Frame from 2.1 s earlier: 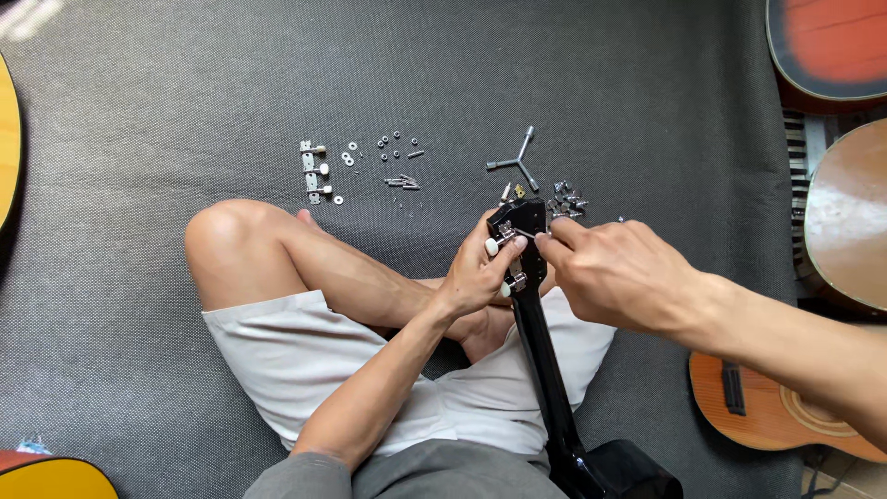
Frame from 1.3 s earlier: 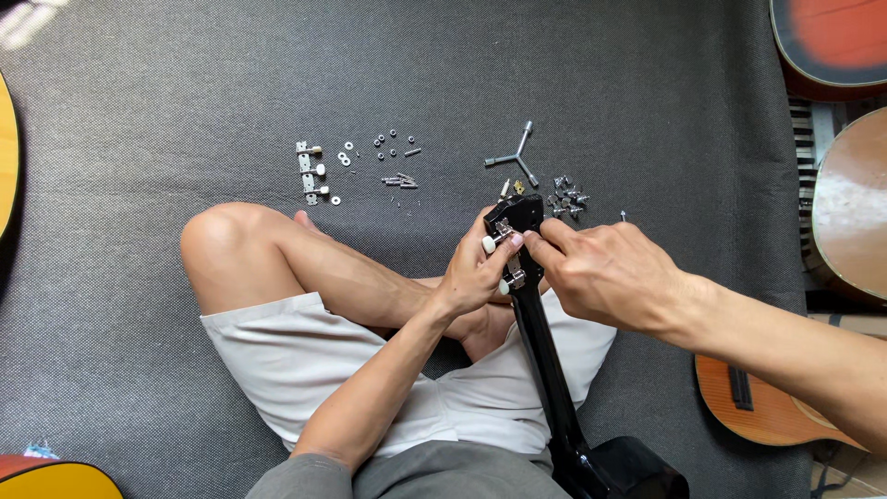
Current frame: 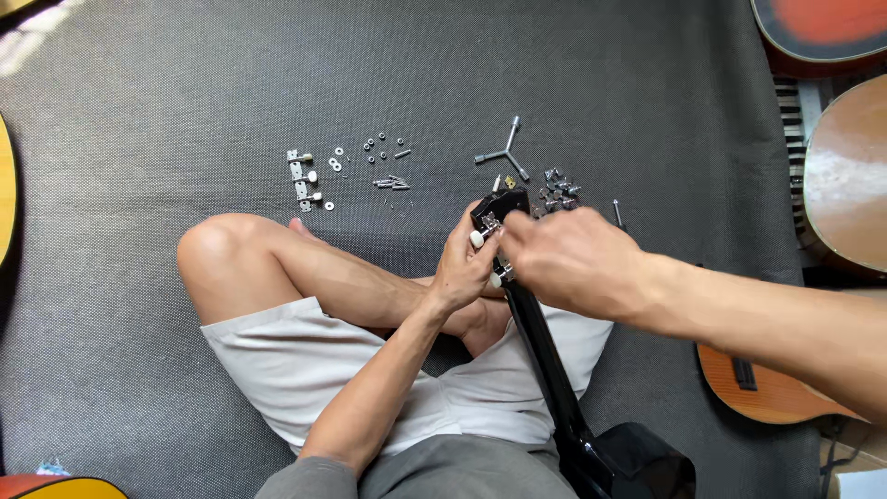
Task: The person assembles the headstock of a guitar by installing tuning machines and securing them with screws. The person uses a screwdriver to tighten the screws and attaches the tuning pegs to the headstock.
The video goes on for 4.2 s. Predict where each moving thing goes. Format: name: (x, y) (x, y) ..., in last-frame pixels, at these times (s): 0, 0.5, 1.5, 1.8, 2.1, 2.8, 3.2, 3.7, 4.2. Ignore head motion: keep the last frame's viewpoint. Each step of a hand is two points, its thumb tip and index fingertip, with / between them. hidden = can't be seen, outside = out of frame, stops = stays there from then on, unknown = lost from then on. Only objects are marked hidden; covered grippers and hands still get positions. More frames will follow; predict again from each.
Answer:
black guitar: (554, 384) (553, 384) (579, 364) stops
small thin screwdriver: hidden hidden (620, 178) (603, 191) (602, 194) (573, 298) (559, 304) (560, 306) (541, 314)
tiny screw: hidden hidden hidden hidden hidden (467, 281) (506, 302) (515, 304) (515, 304)
left hand: (502, 234)/(501, 203) (499, 234)/(501, 204) (397, 218)/(398, 215) (341, 177)/(341, 175) (343, 183)/(340, 180) (465, 278)/(464, 264) (498, 302)/(499, 280) (504, 305)/(507, 282) (507, 306)/(522, 283)
right hand: (534, 257)/(522, 245) (525, 248)/(523, 244) (613, 185)/(608, 205) (601, 195)/(590, 207) (599, 198)/(588, 207) (591, 303)/(584, 298) (582, 311)/(573, 313) (583, 311)/(575, 316) (559, 320)/(546, 320)

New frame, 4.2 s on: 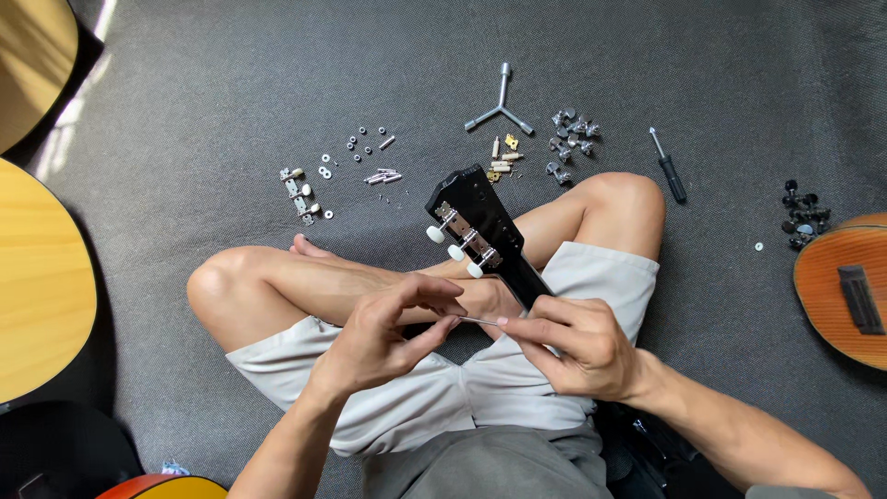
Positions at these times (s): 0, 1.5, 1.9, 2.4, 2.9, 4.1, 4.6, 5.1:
small thin screwdriver: (492, 323) (533, 288) (535, 293) (535, 291) (533, 291) (528, 289) (523, 289) (518, 295)
tiny screw: (460, 317) (499, 262) (501, 267) (499, 262) (498, 264) (497, 264) (493, 266) hidden
left hand: (454, 320)/(462, 293) (479, 269)/(473, 255) (482, 276)/(469, 238) (484, 259)/(472, 229) (485, 257)/(476, 232) stops
right hand: (516, 327)/(497, 330) (551, 303)/(538, 297) (552, 309)/(541, 307) (555, 305)/(541, 303) (555, 304)/(539, 303) (549, 303)/(533, 301) (545, 303)/(526, 300) (531, 311)/(528, 306)

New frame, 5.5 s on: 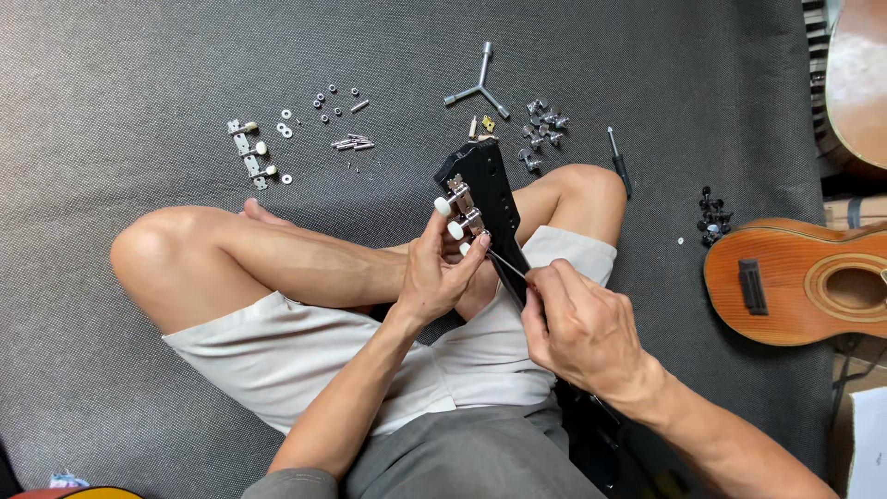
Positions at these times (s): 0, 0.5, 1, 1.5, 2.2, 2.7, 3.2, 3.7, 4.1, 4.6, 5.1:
small thin screwdriver: (518, 273) (520, 272) (518, 272) (517, 272) (504, 257) (503, 258) (497, 257) (497, 258) (495, 253) (497, 253) (489, 257)
left hand: (486, 239)/(469, 205) (484, 238)/(469, 201) (483, 236)/(469, 200) (484, 234)/(469, 197) (486, 233)/(473, 205) (485, 233)/(468, 193) (487, 232)/(474, 205) (481, 223)/(473, 230) stops
right hand: (532, 288)/(526, 283) (530, 288)/(534, 289) (535, 285)/(537, 290) (528, 294)/(536, 298) (527, 289)/(513, 269) (532, 287)/(511, 262) (532, 299)/(505, 263) (521, 291)/(503, 260) (520, 275)/(504, 250) (523, 268)/(509, 246) (523, 294)/(507, 268)

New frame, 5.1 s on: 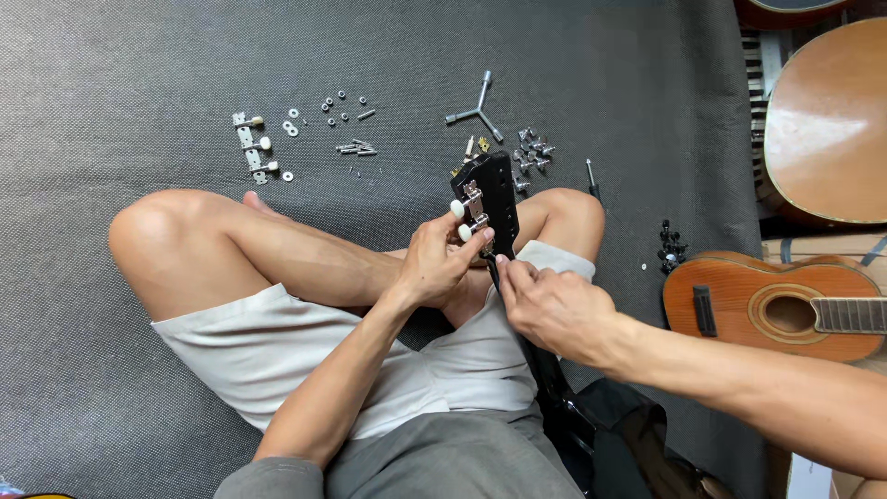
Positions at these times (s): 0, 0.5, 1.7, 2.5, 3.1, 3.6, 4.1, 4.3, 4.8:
black guitar: (545, 365) (553, 361) (580, 305) (582, 301) (575, 311) stops
small thin screwdriver: (496, 259) (510, 258) (541, 195) (542, 194) (529, 201) (550, 207) (537, 203) (534, 203) (546, 205)
left hand: (490, 232)/(479, 235) (500, 229)/(484, 232) (521, 164)/(507, 177) (517, 160)/(503, 177) (514, 163)/(496, 180) (519, 166)/(503, 178) (518, 192)/(502, 180) stops
right hand: (526, 296)/(512, 270) (537, 292)/(526, 273) (558, 212)/(556, 209) (555, 196)/(544, 198) (547, 228)/(531, 204) (561, 215)/(557, 221) (562, 234)/(545, 213) (555, 231)/(546, 216) (553, 211)/(547, 205)

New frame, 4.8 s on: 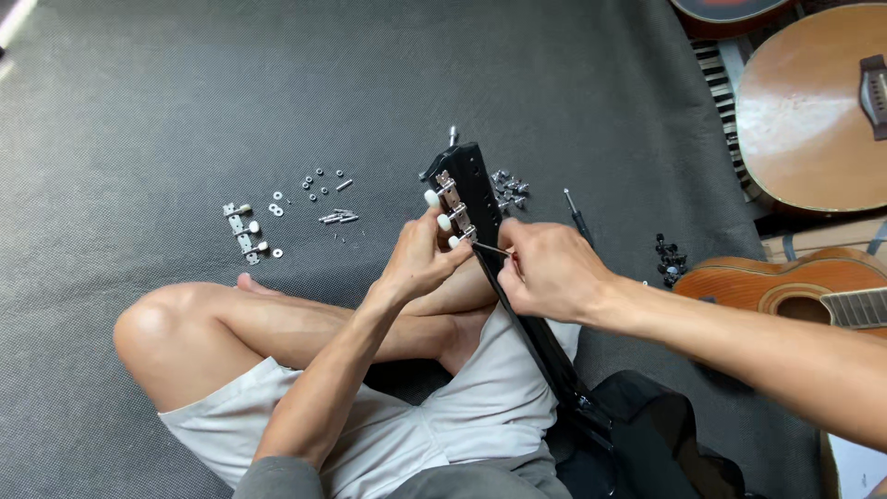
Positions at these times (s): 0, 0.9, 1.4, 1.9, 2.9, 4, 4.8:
small thin screwdriver: (500, 251) (505, 255) (485, 253) (488, 252) (482, 252) (489, 251) (489, 250)
left hand: (472, 241)/(457, 231) (471, 224)/(458, 233) stops
right hand: (508, 256)/(502, 250) (513, 267)/(514, 255) (522, 276)/(492, 255) (518, 280)/(501, 259) (514, 274)/(488, 248) (527, 275)/(503, 253) (521, 272)/(500, 251)

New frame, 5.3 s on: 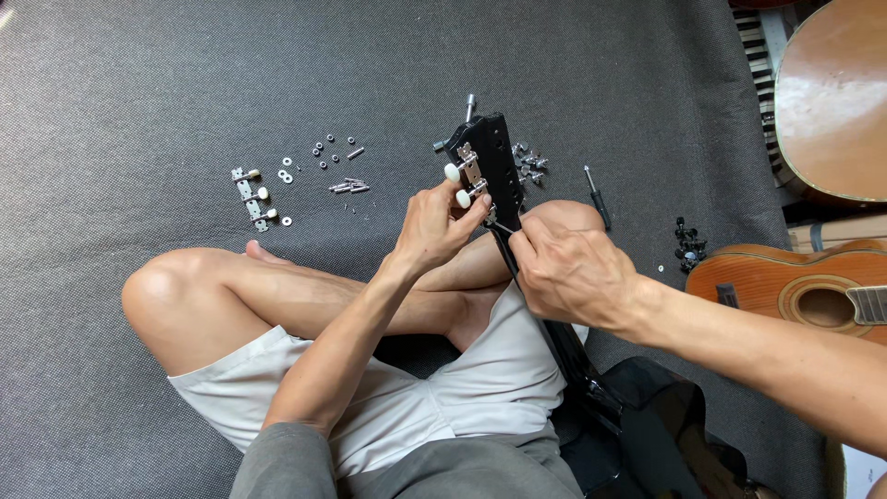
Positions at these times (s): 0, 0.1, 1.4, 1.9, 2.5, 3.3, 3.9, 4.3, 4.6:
black guitar: (564, 341) (564, 340) (560, 339) (563, 344) (541, 301) (542, 311) stops
small thin screwdriver: (509, 230) (509, 230) (505, 225) (495, 225) (468, 324) (431, 284) (428, 279) stops
left hand: (486, 195)/(471, 207) (485, 196)/(470, 208) (483, 197)/(473, 205) (480, 195)/(470, 205) (472, 215)/(477, 203) (336, 207)/(333, 204) (346, 211)/(338, 207) (350, 210)/(342, 205) (347, 198)/(341, 200)
right hand: (535, 257)/(521, 241) (535, 260)/(526, 248) (531, 252)/(517, 237) (525, 253)/(505, 223) (501, 330)/(478, 322) (444, 295)/(425, 292) (441, 291)/(424, 289) (441, 288)/(425, 286) (438, 290)/(426, 281)

